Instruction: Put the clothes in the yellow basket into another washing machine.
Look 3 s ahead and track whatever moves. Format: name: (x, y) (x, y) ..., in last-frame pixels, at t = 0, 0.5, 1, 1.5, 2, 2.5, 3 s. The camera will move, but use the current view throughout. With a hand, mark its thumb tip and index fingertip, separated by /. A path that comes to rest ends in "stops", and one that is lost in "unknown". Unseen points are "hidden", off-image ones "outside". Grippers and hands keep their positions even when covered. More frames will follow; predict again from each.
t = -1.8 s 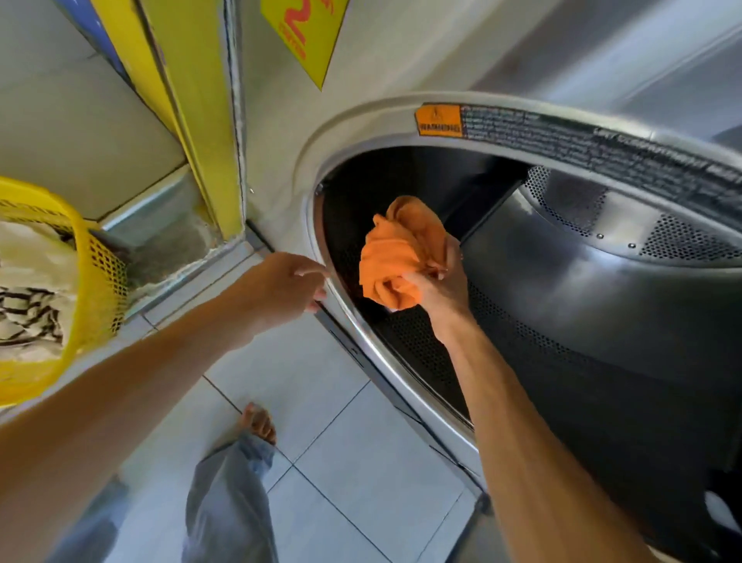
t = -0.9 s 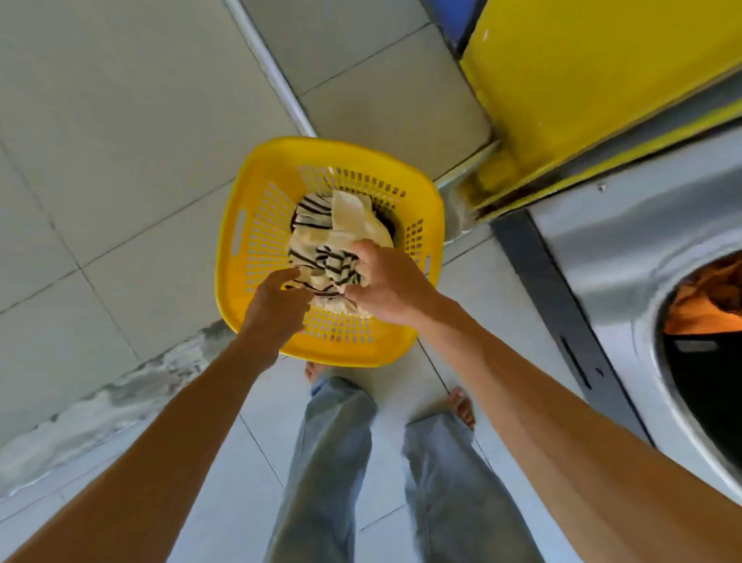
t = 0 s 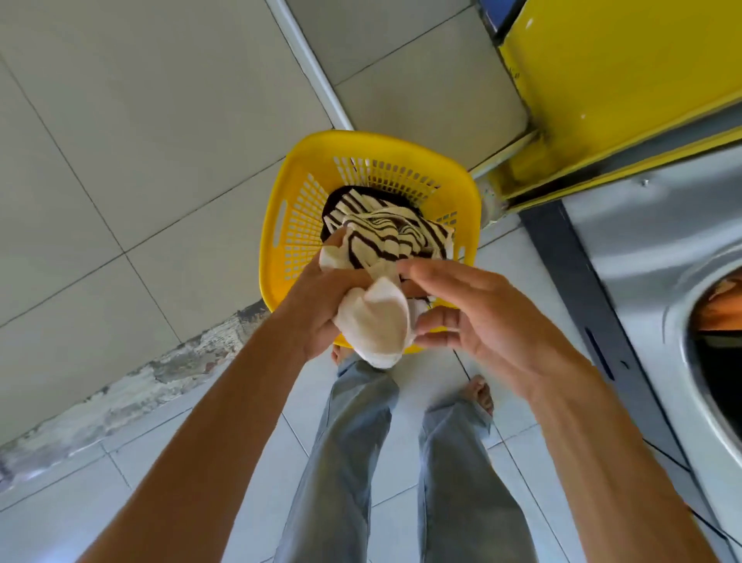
cream and black striped garment: (380, 267) (414, 317) (582, 395) outside outside stops
black garment: (365, 195) (365, 195) (365, 195) (365, 195) (365, 195) (365, 195) (371, 229)
left hand: (377, 288)/(366, 232) (448, 377)/(450, 275) outside outside (558, 359)/(562, 298) (341, 282)/(334, 263) (328, 278)/(334, 260)
right hand: (412, 274)/(393, 275) (474, 257)/(466, 239) outside outside (672, 332)/(677, 311) (368, 262)/(365, 244) (365, 295)/(370, 296)

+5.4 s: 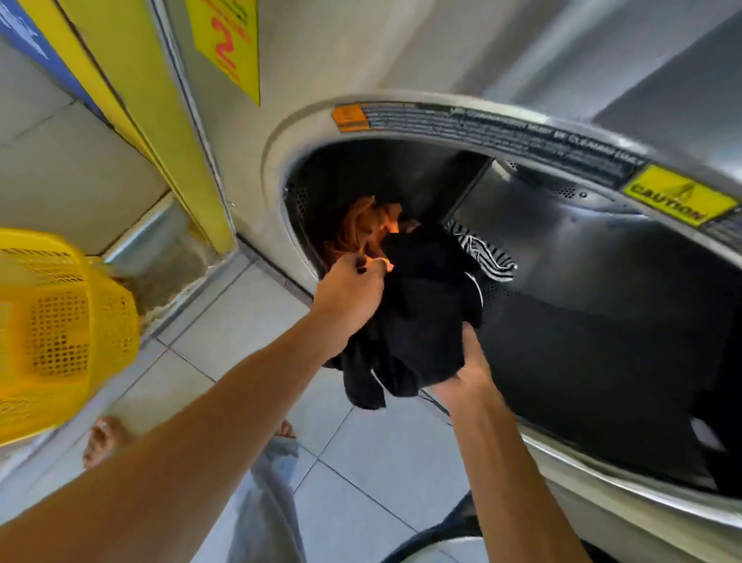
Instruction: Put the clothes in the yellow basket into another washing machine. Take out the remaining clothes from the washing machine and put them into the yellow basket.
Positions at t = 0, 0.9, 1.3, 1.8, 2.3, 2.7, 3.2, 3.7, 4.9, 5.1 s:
yellow laundry basket: (58, 334) (58, 334) (8, 343) outside outside hidden hidden hidden hidden hidden
black garment: (415, 311) (418, 231) (418, 231) (418, 231) (418, 231) (418, 231) hidden hidden hidden hidden
left hand: (383, 255)/(387, 268) (62, 335)/(71, 334) outside outside unknown
right hand: (442, 313)/(419, 311) (149, 338)/(149, 294) (15, 373)/(84, 306) (55, 385)/(78, 305) outside unknown

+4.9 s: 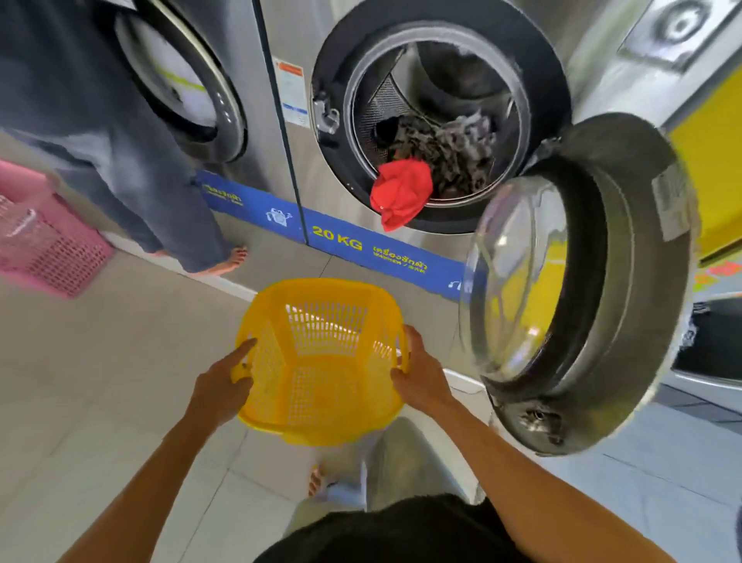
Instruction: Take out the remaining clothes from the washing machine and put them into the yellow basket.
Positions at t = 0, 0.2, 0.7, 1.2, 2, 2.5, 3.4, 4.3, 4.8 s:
yellow laundry basket: (325, 362) (338, 322) (356, 259) (354, 253) (354, 229) stops
red garment: (401, 192) (401, 192) (401, 192) (401, 192) (401, 192) (396, 183) (354, 204) (333, 189) (333, 189)
left hand: (250, 380)/(253, 341) (270, 332)/(281, 304) (301, 267)/(314, 244) (311, 267)/(321, 243) (354, 200)/(361, 195) (375, 194)/(377, 190) (346, 224)/(351, 223) (398, 158)/(404, 149) (396, 169)/(402, 159)
right hand: (399, 371)/(406, 324) (406, 346)/(410, 303) (399, 285)/(397, 282) (391, 282)/(387, 281) (407, 174)/(428, 154) (408, 185)/(409, 182) (366, 193)/(370, 205) (427, 154)/(431, 149) (429, 169)/(450, 138)

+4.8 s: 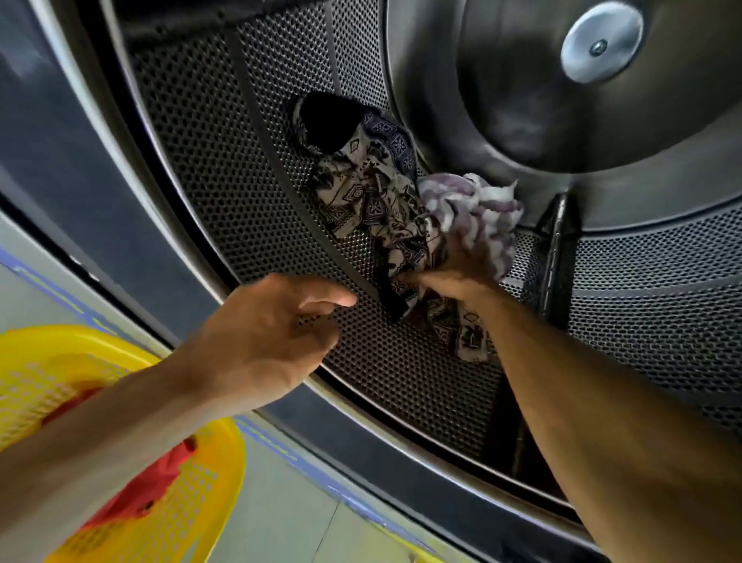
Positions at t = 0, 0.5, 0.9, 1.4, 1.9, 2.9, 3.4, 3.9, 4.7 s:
yellow laundry basket: (122, 453) (122, 453) (122, 453) (122, 453) (122, 453) (122, 453) (122, 453) (122, 453) (18, 533)
pink and white striped towel: (473, 215) (403, 281) (346, 313) outside outside outside outside outside hidden
black and beige patterned garment: (377, 203) (321, 199) (224, 278) (232, 315) (232, 315) (236, 358) outside outside (169, 444)
left hand: (334, 325)/(366, 295) (302, 342)/(344, 327) (73, 415)/(131, 397) outside outside outside/(40, 495) outside outside outside
right hand: (394, 278)/(452, 226) (323, 290)/(326, 295) (168, 367)/(298, 308) unknown

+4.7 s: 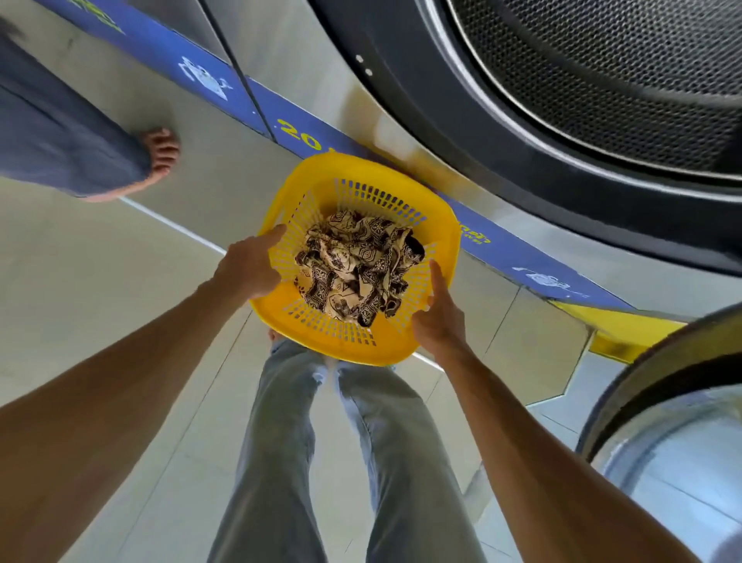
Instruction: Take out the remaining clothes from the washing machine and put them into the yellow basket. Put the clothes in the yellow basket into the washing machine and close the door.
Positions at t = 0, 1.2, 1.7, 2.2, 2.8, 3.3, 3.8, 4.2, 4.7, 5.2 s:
yellow laundry basket: (357, 258) outside outside outside outside outside outside outside (628, 525) (585, 485)
left hand: (263, 273)/(281, 221) outside outside outside outside outside outside outside (567, 561)/(554, 514) (538, 526)/(531, 491)
right hand: (424, 316)/(436, 261) outside outside outside outside outside outside outside (686, 525)/(671, 484) (630, 489)/(619, 454)

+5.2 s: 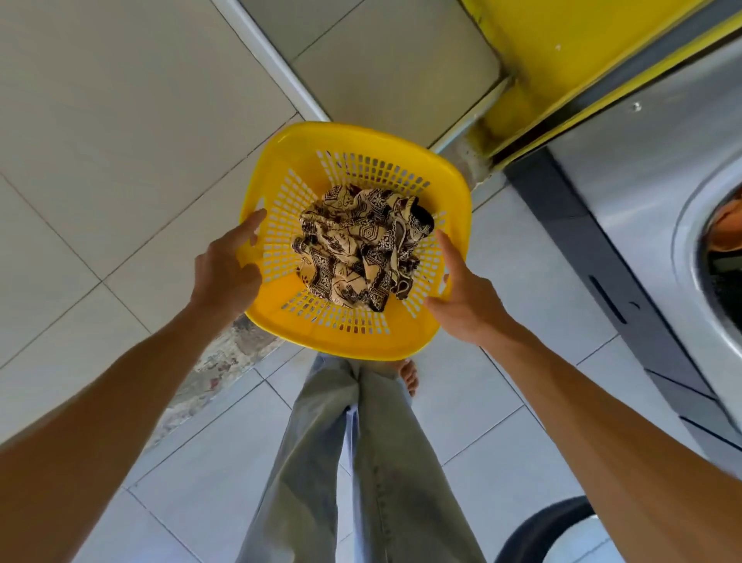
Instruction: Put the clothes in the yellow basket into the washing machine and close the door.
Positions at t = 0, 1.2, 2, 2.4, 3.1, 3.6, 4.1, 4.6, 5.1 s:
pink and white striped towel: hidden (383, 246) (383, 246) (383, 246) (383, 246) (383, 246) (342, 260) (399, 298) (740, 364)
black and beige patterned garment: (362, 246) (327, 328) (533, 307) (649, 335) outside stops
left hand: (247, 268)/(261, 208) (339, 260)/(326, 277) (651, 379)/(703, 315) outside outside (353, 276)/(339, 238) (318, 267)/(314, 245) (378, 264)/(392, 246) outside
right hand: (432, 294)/(440, 228) (322, 363)/(346, 364) outside/(712, 287) outside outside (364, 275)/(362, 264) (357, 258)/(360, 268) (456, 289)/(445, 282) outside

